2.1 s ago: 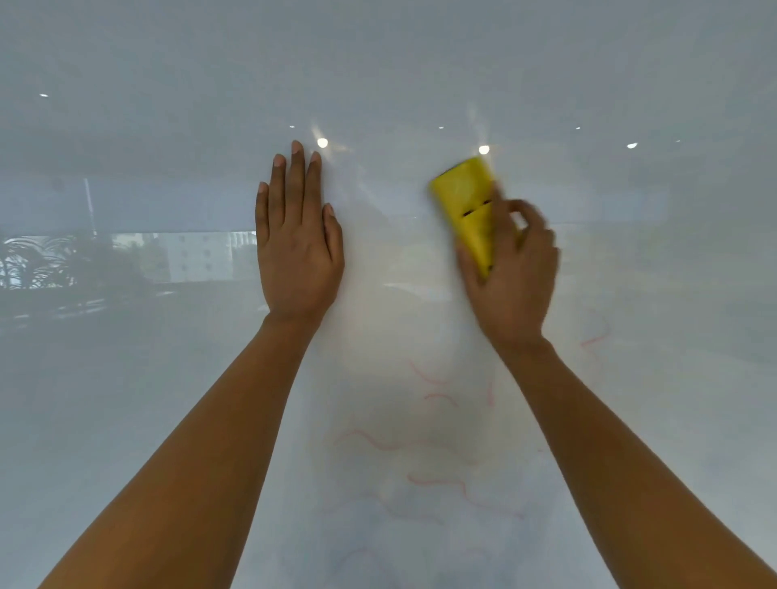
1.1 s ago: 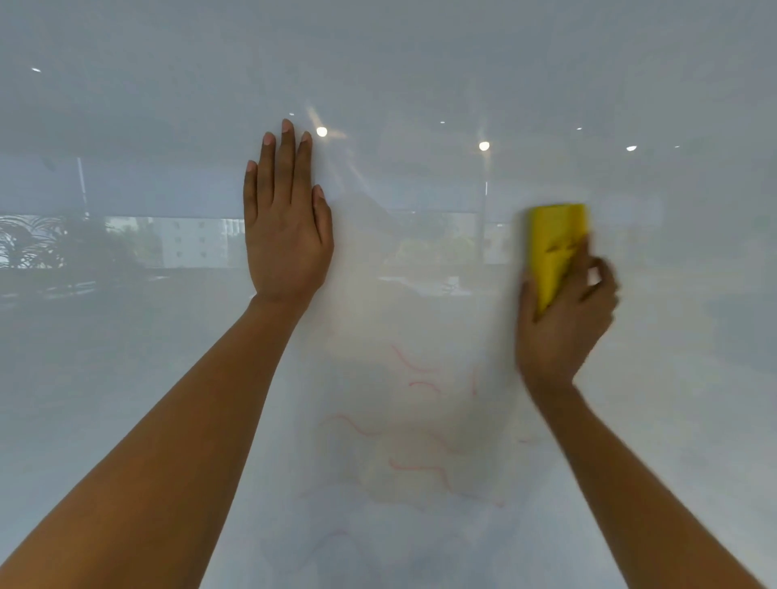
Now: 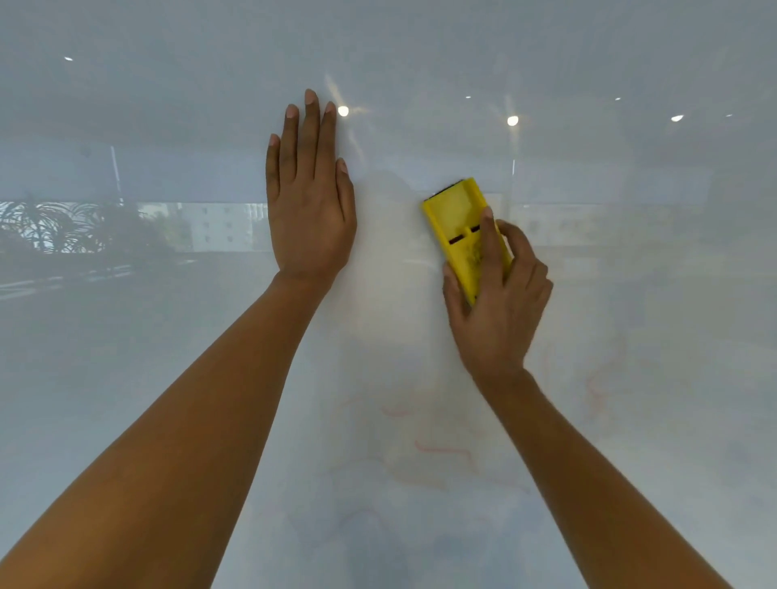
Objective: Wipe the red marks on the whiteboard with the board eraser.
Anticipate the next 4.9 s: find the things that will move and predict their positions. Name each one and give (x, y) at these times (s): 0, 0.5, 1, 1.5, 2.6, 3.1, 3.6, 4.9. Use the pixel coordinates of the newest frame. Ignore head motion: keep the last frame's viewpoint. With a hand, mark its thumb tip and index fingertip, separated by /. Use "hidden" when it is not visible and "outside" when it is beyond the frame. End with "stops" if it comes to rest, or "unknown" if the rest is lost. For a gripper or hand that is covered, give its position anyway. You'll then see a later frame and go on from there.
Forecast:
yellow board eraser: (467, 237) (380, 413) (418, 386) (637, 401) (637, 361) (420, 507) (364, 425) (272, 538)
left hand: (331, 158)/(318, 106) (316, 165)/(317, 111) (319, 172)/(313, 118) (320, 176)/(312, 122) (318, 180)/(313, 128) (317, 183)/(313, 131) (317, 184)/(313, 137) (268, 262)/(277, 218)
right hand: (459, 261)/(500, 215) (409, 414)/(399, 372) (425, 407)/(429, 363) (595, 398)/(651, 408) (603, 370)/(662, 357) (439, 503)/(417, 471) (382, 447)/(362, 414) (299, 542)/(255, 538)

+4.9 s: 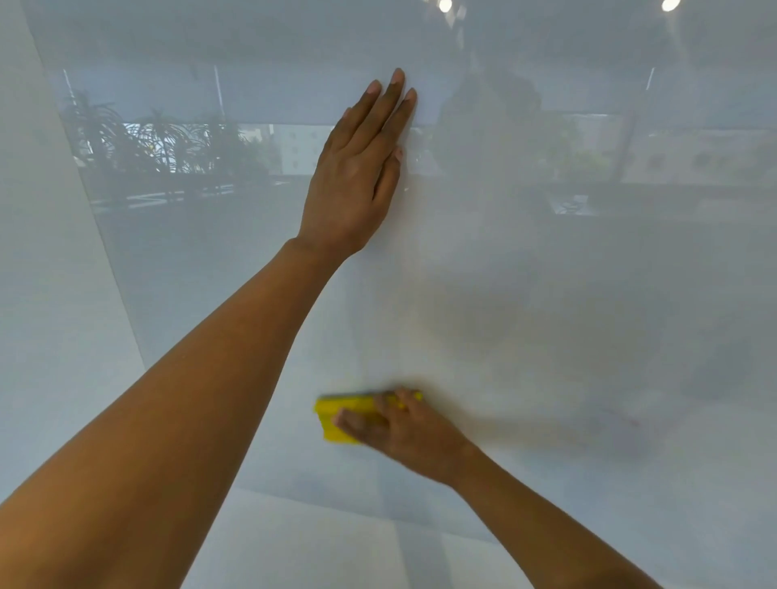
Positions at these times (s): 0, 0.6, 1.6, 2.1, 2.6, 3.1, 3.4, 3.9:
yellow board eraser: (368, 415) (441, 368) (518, 448) (529, 350) (764, 231) (527, 232) outside outside
left hand: (388, 142)/(400, 91) (396, 148)/(400, 94) (397, 154)/(402, 99) (399, 155)/(404, 101) (400, 157)/(404, 108) (401, 157)/(406, 111) (403, 152)/(405, 109) (395, 98)/(394, 34)
right hand: (392, 423)/(353, 413) (465, 400)/(435, 380) (557, 467)/(535, 430) (525, 379)/(550, 347) (734, 245)/outside (552, 251)/(530, 208) outside outside

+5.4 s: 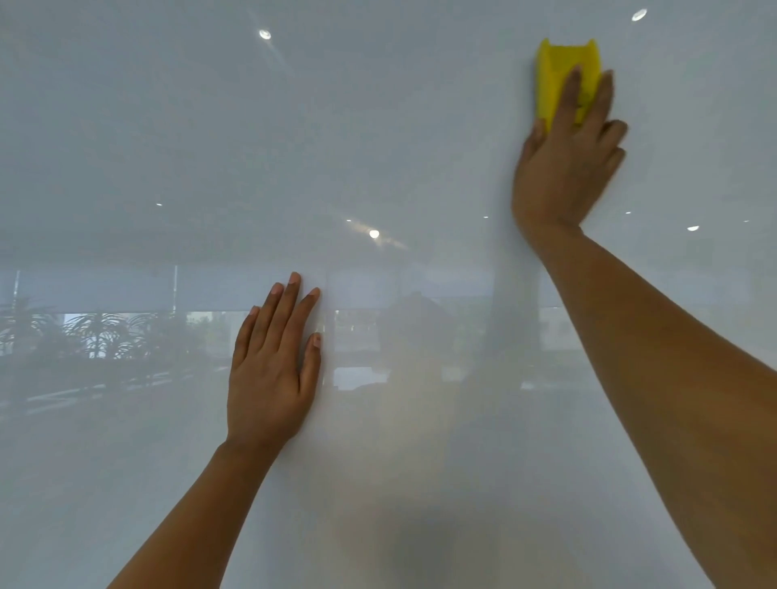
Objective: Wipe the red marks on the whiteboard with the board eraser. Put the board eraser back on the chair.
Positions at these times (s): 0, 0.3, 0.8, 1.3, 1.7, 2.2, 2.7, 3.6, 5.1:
yellow board eraser: (568, 90) (708, 191) (601, 364) (259, 297) (199, 568) (391, 470) (415, 421) outside hidden
left hand: (312, 333)/(308, 286) (312, 333)/(308, 286) (309, 330)/(311, 287) (177, 285)/(203, 255) (213, 343)/(236, 311) (277, 361)/(289, 326) (404, 441)/(386, 357) outside unknown
right hand: (555, 130)/(593, 75) (674, 218)/(734, 183) (553, 401)/(584, 359) (291, 348)/(266, 289) (252, 558)/(205, 554) (436, 483)/(397, 448) (445, 451)/(423, 399) outside unknown

